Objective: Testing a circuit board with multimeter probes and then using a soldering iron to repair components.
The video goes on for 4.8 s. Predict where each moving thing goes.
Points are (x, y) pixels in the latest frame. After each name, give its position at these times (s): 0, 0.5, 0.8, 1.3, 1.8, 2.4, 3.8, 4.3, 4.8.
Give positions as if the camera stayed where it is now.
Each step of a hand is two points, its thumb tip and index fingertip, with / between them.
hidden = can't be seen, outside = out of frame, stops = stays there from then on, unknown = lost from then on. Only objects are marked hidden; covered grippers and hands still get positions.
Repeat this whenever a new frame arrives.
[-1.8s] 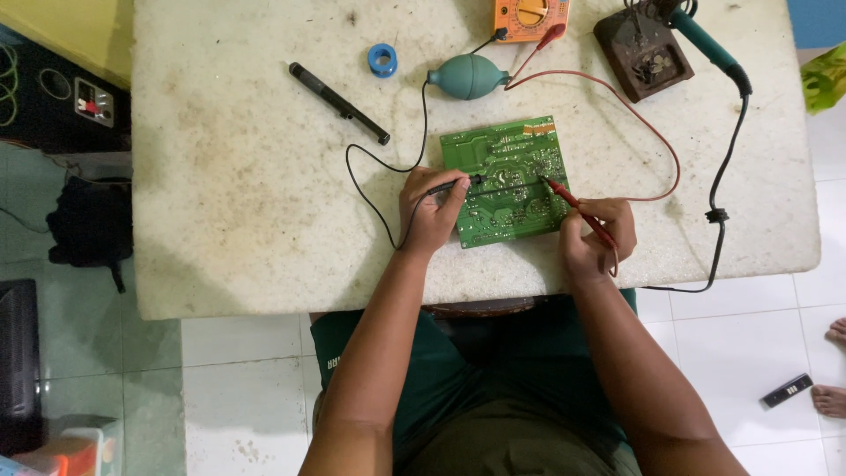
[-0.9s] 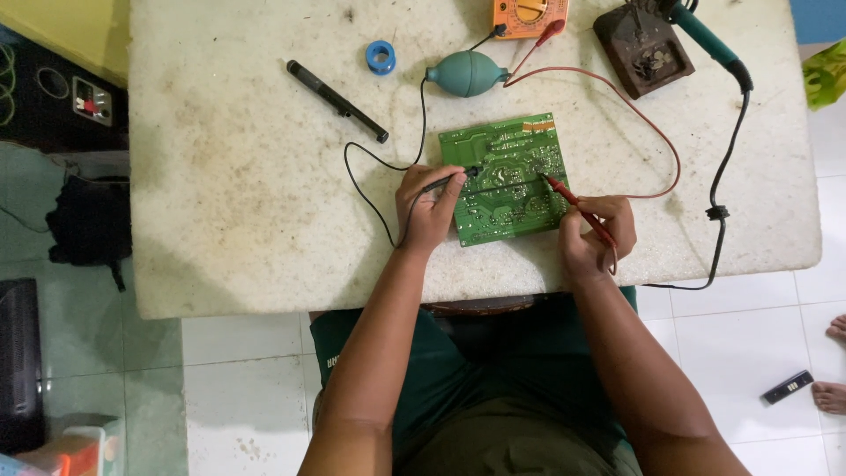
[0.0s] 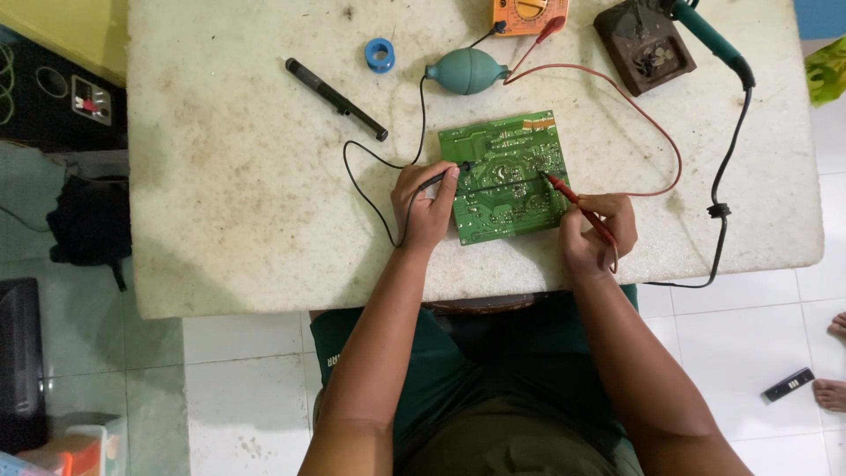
red multimeter probe: (579, 205) (612, 219) (600, 238) stops
black multimeter lead: (447, 173) (450, 173) (447, 172) (447, 172) (448, 171) (448, 172) (465, 190) stops
left hand: (457, 168)/(454, 165) (458, 169)/(454, 166) (460, 169)/(456, 165) (457, 168)/(453, 165) (457, 167)/(454, 164) (458, 168)/(454, 165) (475, 186)/(474, 184) stops
right hand: (579, 204)/(581, 209) (605, 218)/(609, 218) (590, 229)/(597, 237) stops

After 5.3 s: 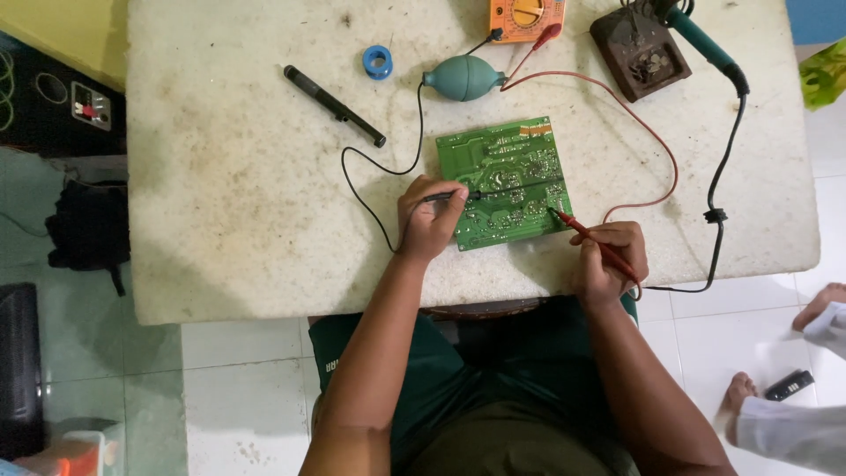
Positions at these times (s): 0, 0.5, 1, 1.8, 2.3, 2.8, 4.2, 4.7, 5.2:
red multimeter probe: (595, 243) (645, 184) (632, 180) (632, 180) (632, 180) (632, 180) (632, 180) (623, 186) (622, 187)
black multimeter lead: (456, 194) (453, 191) (450, 189) (444, 189) (435, 187) (447, 188) (439, 188) (400, 194) (374, 192)
teal rubber air blower: (464, 78) (464, 78) (464, 78) (437, 53) (318, 59) (338, 54) stops
orange analog multimeter: (527, 11) (527, 11) (527, 11) (527, 11) (527, 11) outside (531, 1) stops
left hand: (467, 191)/(466, 189) (462, 187)/(460, 184) (458, 185)/(455, 183) (448, 185)/(452, 191) (441, 182)/(444, 184) (449, 183)/(455, 181) (448, 186)/(447, 188) (405, 190)/(408, 193) (376, 188)/(377, 196)
right hand: (587, 234)/(593, 238) (634, 176)/(645, 177) (603, 211)/(609, 208) (443, 85)/(437, 51) (309, 90)/(285, 13) outside (607, 263)/(621, 230) (616, 182)/(617, 174) (613, 184)/(612, 173)

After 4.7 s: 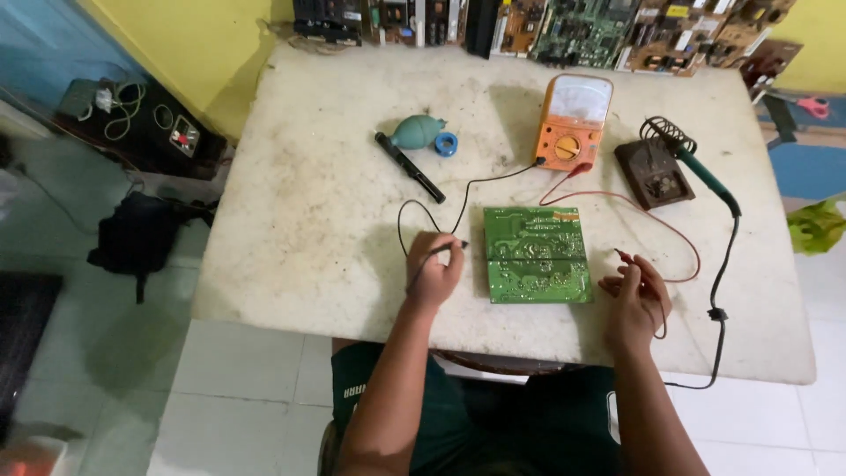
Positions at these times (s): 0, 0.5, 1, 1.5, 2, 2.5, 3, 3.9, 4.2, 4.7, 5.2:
red multimeter probe: (640, 272) (639, 274) (639, 275) (648, 294) (644, 279) stops
black multimeter lead: (452, 245) (432, 239) (424, 241) (430, 247) stops
blue solder wire spool: (446, 143) (446, 143) (446, 143) (446, 143) (446, 143) (446, 143) (452, 144) (450, 278) (458, 304) (462, 285) (454, 280)
teal-handled soldering iron: (702, 172) (702, 172) (702, 172) (702, 172) (702, 172) (702, 172) (732, 192) (623, 344) (603, 324) (590, 318) (562, 320)
left hand: (459, 240)/(463, 244) (438, 234)/(437, 240) (436, 244)/(433, 249) (455, 309)/(446, 302) (419, 154)/(419, 144) (444, 159)/(450, 145) (438, 152)/(439, 151) (448, 281)/(443, 270) (462, 299)/(469, 294) (468, 283)/(466, 283) (471, 280)/(465, 270)
right hand: (634, 267)/(636, 261) (632, 269)/(631, 260) (634, 268)/(633, 259) (616, 297)/(636, 285) (635, 339)/(635, 340) (709, 177)/(704, 189) (761, 189)/(750, 190) (658, 387)/(649, 364) (610, 337)/(614, 333) (598, 336)/(593, 324) (563, 324)/(566, 325)

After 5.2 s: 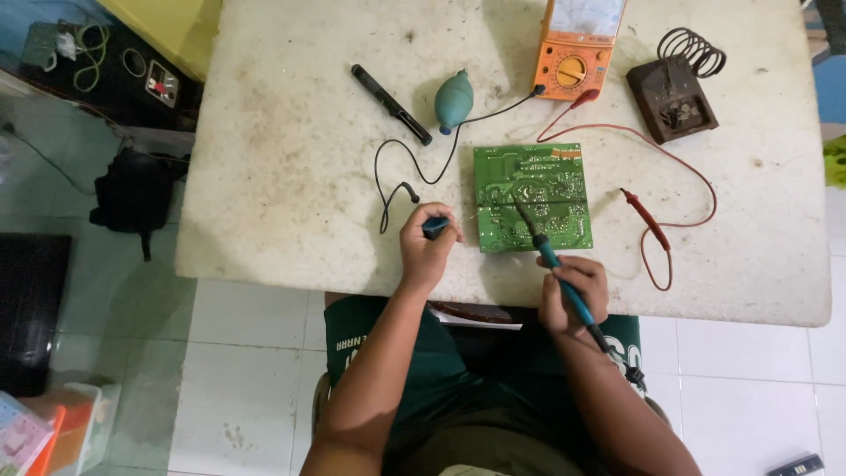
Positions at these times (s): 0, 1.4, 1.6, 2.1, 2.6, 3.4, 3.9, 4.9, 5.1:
teal-handled soldering iron: (554, 264) (522, 274) stops
left hand: (454, 226)/(448, 215) (460, 220)/(457, 217) (461, 221)/(458, 217) (461, 220)/(457, 217) (460, 219)/(456, 218) (460, 218)/(457, 217) (469, 220)/(464, 217) stops
right hand: (550, 270)/(554, 270) (518, 281)/(518, 281) (519, 279)/(519, 281) (518, 279)/(517, 282) (522, 278)/(517, 283) (519, 280)/(515, 282) (528, 290)/(530, 285) (526, 281)/(522, 282) (527, 281)/(523, 283)

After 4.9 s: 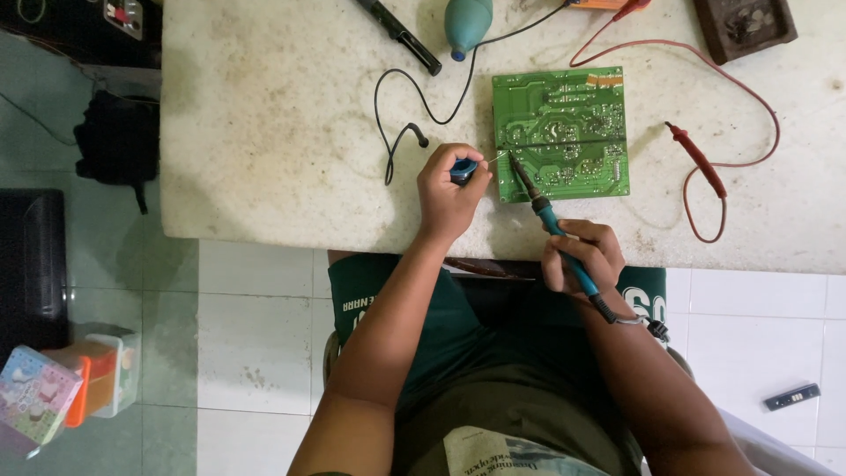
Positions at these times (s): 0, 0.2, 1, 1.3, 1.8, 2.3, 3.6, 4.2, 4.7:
blue solder wire spool: (463, 171) (462, 171) (458, 172) (460, 173) (462, 189) (464, 188) (460, 190) stops
teal-handled soldering iron: (555, 231) (555, 231) (627, 221) (632, 227) (591, 239) (588, 241) (587, 240) (577, 240) (575, 240)
left hand: (488, 164)/(483, 166) (487, 164)/(482, 165) (486, 168)/(479, 165) (484, 172)/(477, 166) (481, 194)/(482, 185) (481, 191)/(482, 184) (475, 192)/(478, 185) (469, 193)/(469, 189) (470, 194)/(469, 190)
right hand: (555, 237)/(550, 239) (556, 237)/(551, 240) (632, 228)/(644, 221) (633, 236)/(643, 228) (595, 245)/(601, 247) (589, 248)/(598, 252) (586, 244)/(593, 250) (579, 246)/(587, 250) (572, 241)/(582, 247)

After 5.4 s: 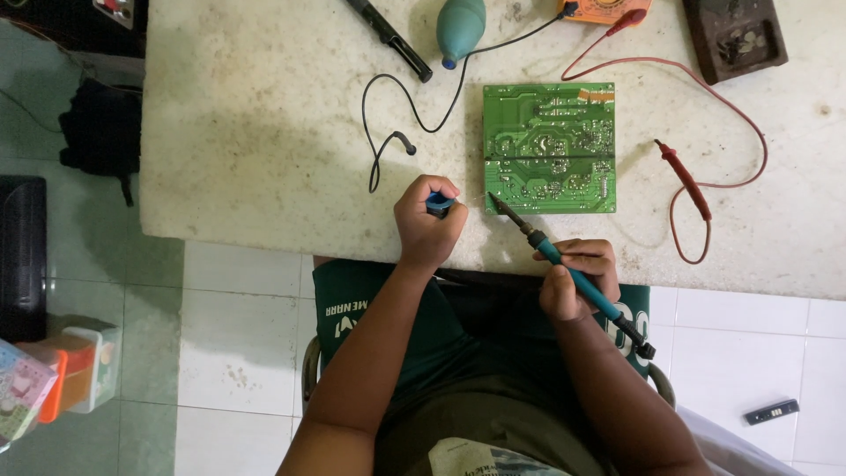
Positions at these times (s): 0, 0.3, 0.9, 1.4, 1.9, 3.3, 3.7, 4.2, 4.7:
blue solder wire spool: (439, 202) (438, 202) (437, 193) (468, 190) (484, 172) (489, 210) stops
teal-handled soldering iron: (558, 258) (559, 260) (617, 247) (615, 249) (597, 236) (611, 255) (605, 255) stops
left hand: (454, 207)/(452, 204) (453, 205)/(452, 201) (452, 203)/(435, 183) (485, 197)/(468, 180) (495, 177)/(485, 148) (498, 215)/(496, 193) stops
right hand: (553, 262)/(561, 266) (555, 264)/(563, 268) (613, 257)/(624, 249) (611, 258)/(622, 248) (590, 244)/(597, 238) (617, 265)/(622, 261) (611, 268)/(615, 262) (603, 266)/(608, 258) (605, 267)/(609, 257)

